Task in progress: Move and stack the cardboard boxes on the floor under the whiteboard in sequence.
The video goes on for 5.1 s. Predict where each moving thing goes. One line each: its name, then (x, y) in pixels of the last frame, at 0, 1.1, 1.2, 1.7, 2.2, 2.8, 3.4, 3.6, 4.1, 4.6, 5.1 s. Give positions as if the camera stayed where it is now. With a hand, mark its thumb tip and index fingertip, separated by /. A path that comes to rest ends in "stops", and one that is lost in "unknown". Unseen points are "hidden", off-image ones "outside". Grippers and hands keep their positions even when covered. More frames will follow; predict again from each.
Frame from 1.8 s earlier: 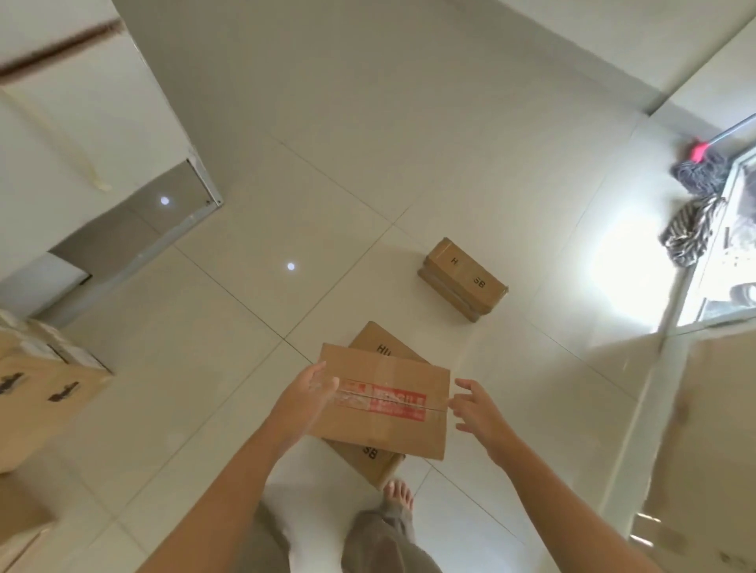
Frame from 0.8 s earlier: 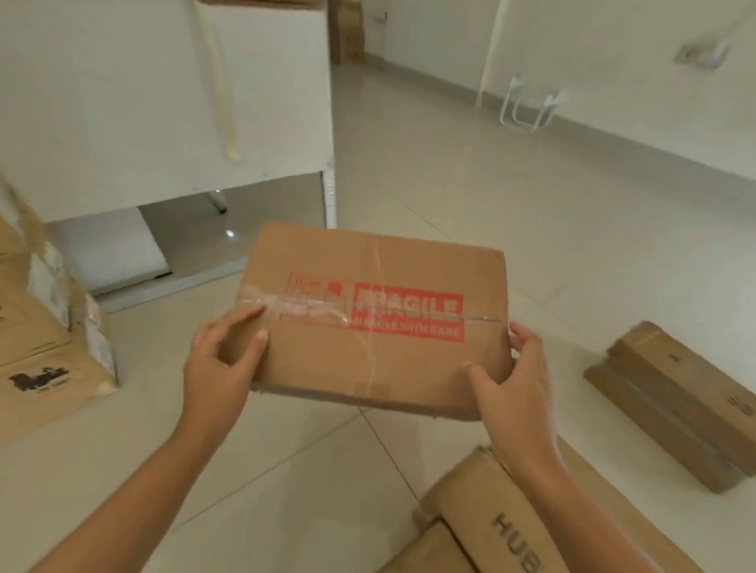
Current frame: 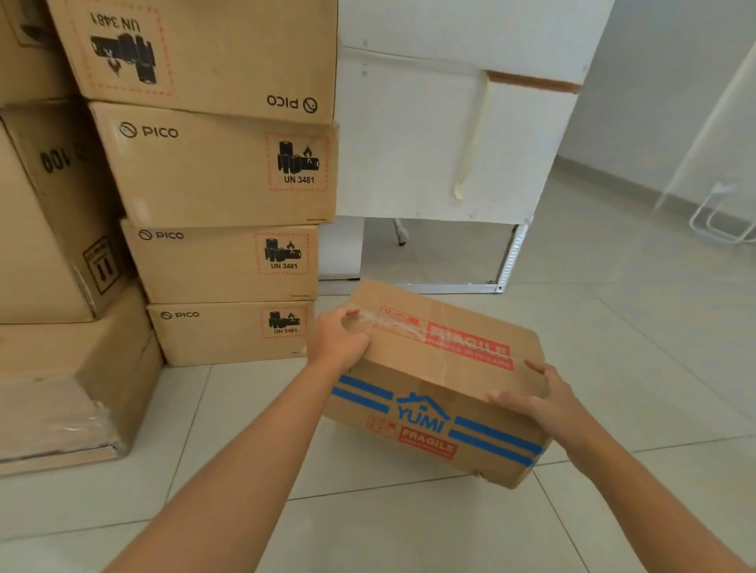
YUMI cardboard box with fragile label: (435, 380) (390, 309) (394, 300) (385, 291) (404, 307) stops
cardboard box marked HU SB: hidden hidden hidden hidden hidden outside outside outside (577, 326) (435, 248) (395, 261)
left hand: (368, 326)/(361, 302) (365, 344)/(353, 312) (372, 333)/(358, 303) (363, 327)/(349, 291) (449, 381)/(432, 350) outside/(732, 556) outside/(742, 524) (750, 495)/(674, 455) (498, 306)/(484, 325) (380, 264)/(364, 272) (346, 272)/(337, 276)
right hand: (492, 392)/(521, 356) (460, 354)/(469, 308) (455, 344)/(468, 302) (439, 314)/(445, 287) (543, 370)/(549, 327) outside outside outside (628, 417)/(664, 382) (499, 269)/(502, 271) (447, 266)/(449, 268)

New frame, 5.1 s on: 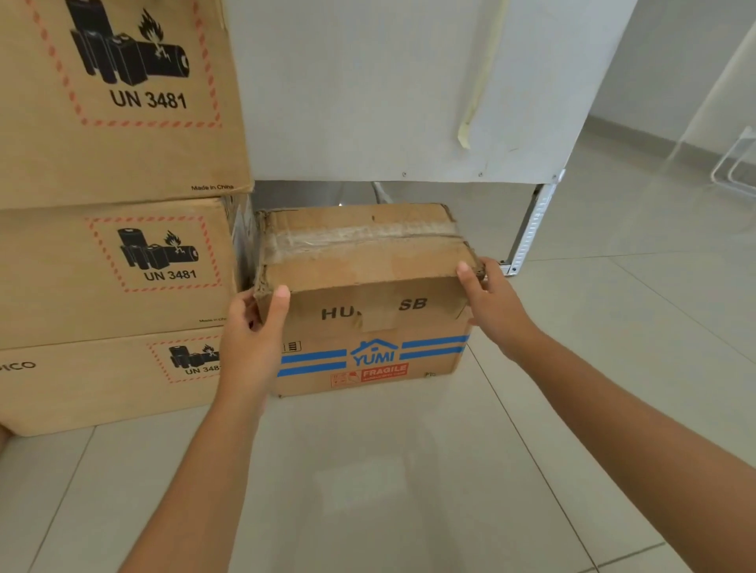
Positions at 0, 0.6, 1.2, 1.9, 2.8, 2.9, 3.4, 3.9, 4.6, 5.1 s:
cardboard box marked HU SB: (366, 269) (376, 293) stops
cardboard box marked HUB-USB: hidden hidden hidden outside (720, 330) (644, 258) (393, 206) (396, 218) stops
left hand: (284, 282)/(273, 285) (315, 292)/(284, 300) outside outside (529, 335)/(506, 269) (482, 292)/(449, 225) (263, 227)/(248, 173) (521, 365)/(492, 305) outside outside
right hand: (458, 259)/(459, 260) (464, 307)/(475, 303) outside outside outside (713, 358)/outside (468, 243)/(509, 157) (573, 460)/(579, 353) unknown

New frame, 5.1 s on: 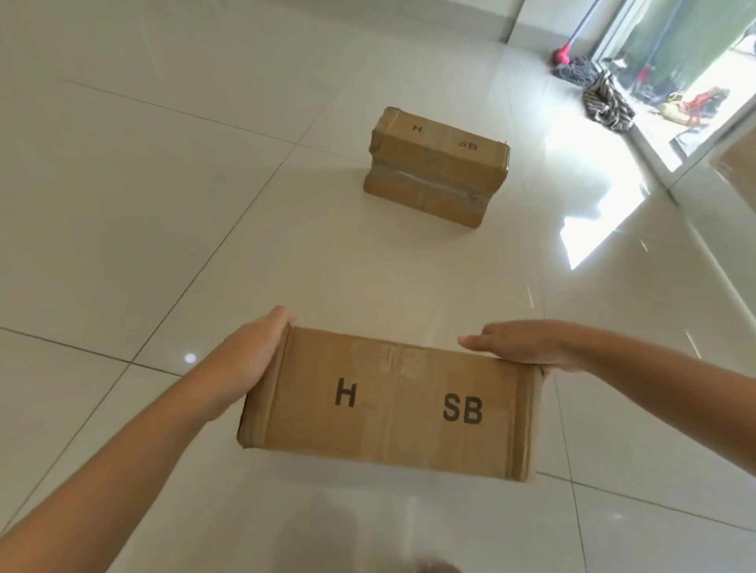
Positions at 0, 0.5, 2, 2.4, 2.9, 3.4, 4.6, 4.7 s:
cardboard box marked H SB: (396, 402) (279, 296) hidden hidden hidden hidden hidden hidden
worn cardboard box marked H: SB: (437, 165) (437, 165) (437, 165) (437, 165) (437, 165) (434, 196) (56, 22) outside
left hand: (281, 344)/(280, 346) (166, 272)/(98, 221) unknown
right hand: (459, 337)/(473, 363) (364, 267)/(369, 218) unknown

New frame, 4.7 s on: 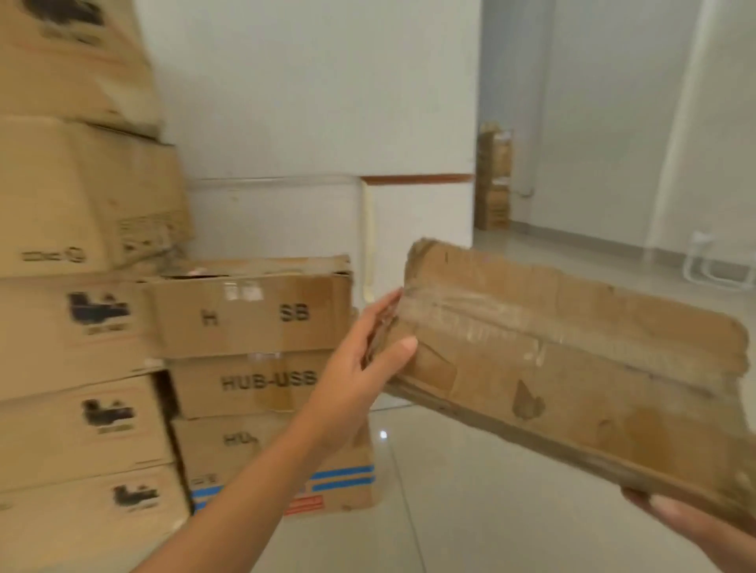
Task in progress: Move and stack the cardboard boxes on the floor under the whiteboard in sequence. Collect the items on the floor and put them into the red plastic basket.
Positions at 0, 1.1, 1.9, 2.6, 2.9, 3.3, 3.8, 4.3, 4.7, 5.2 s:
worn cardboard box marked H: SB: (567, 378) (245, 240) (245, 240) hidden hidden hidden hidden hidden hidden hidden
left hand: (421, 339)/(408, 285) (194, 299)/(124, 256) outside outside unknown

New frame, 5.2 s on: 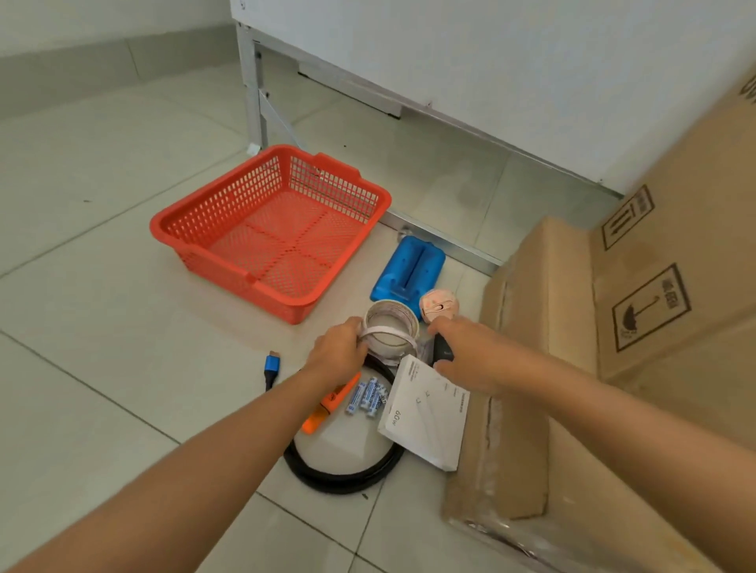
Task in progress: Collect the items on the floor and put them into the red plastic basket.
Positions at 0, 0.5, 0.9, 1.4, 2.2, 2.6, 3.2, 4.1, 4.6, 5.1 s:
bunch of white tape rolls: (391, 330) (391, 330) (385, 330) (387, 322) (340, 295) (360, 275) (342, 197) (235, 241) (225, 246) (225, 246)
left hand: (365, 339)/(361, 325) (333, 355)/(327, 320) (331, 351)/(330, 336) (334, 337)/(340, 333) (331, 279)/(341, 274) (380, 262)/(373, 251) (347, 151)/(345, 170) (220, 232)/(214, 240) (276, 207)/(280, 196) (382, 321)/(388, 302)
right hand: (436, 359)/(422, 328) (386, 337)/(383, 318) (383, 353)/(385, 347) (378, 320)/(381, 320) (385, 271)/(363, 281) (383, 276)/(365, 266) (360, 179)/(330, 187) (231, 234)/(238, 243) (291, 218)/(306, 218) (434, 335)/(437, 331)

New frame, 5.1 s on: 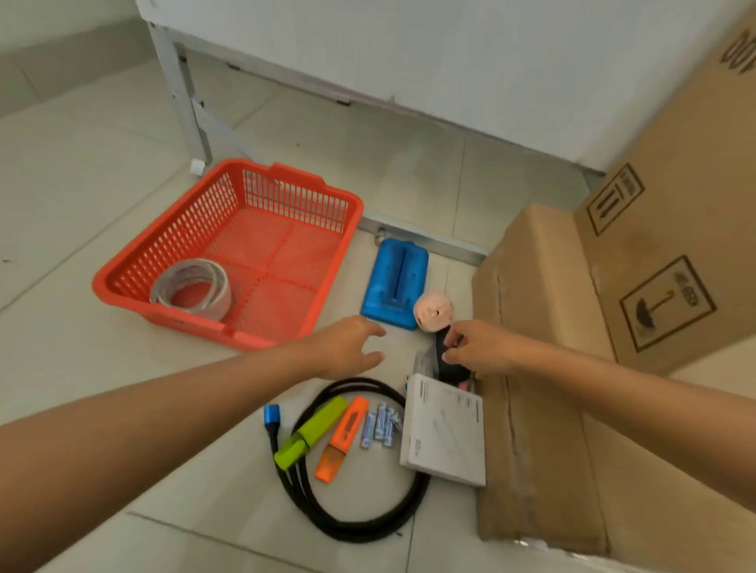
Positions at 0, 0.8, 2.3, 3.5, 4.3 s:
flat white cable box: (444, 429) (397, 316) (268, 314) stops
pair of green and orange highlighters: (327, 436) (327, 436) (327, 436) (286, 254) (300, 284)
left hand: (384, 351)/(384, 325) (380, 299)/(385, 298) (332, 392)/(340, 389) (270, 268)/(287, 240) (286, 276)/(284, 255)
right hand: (442, 357)/(442, 349) (363, 348)/(369, 241) (332, 348)/(329, 358) (316, 259)/(309, 259) (314, 272)/(301, 264)

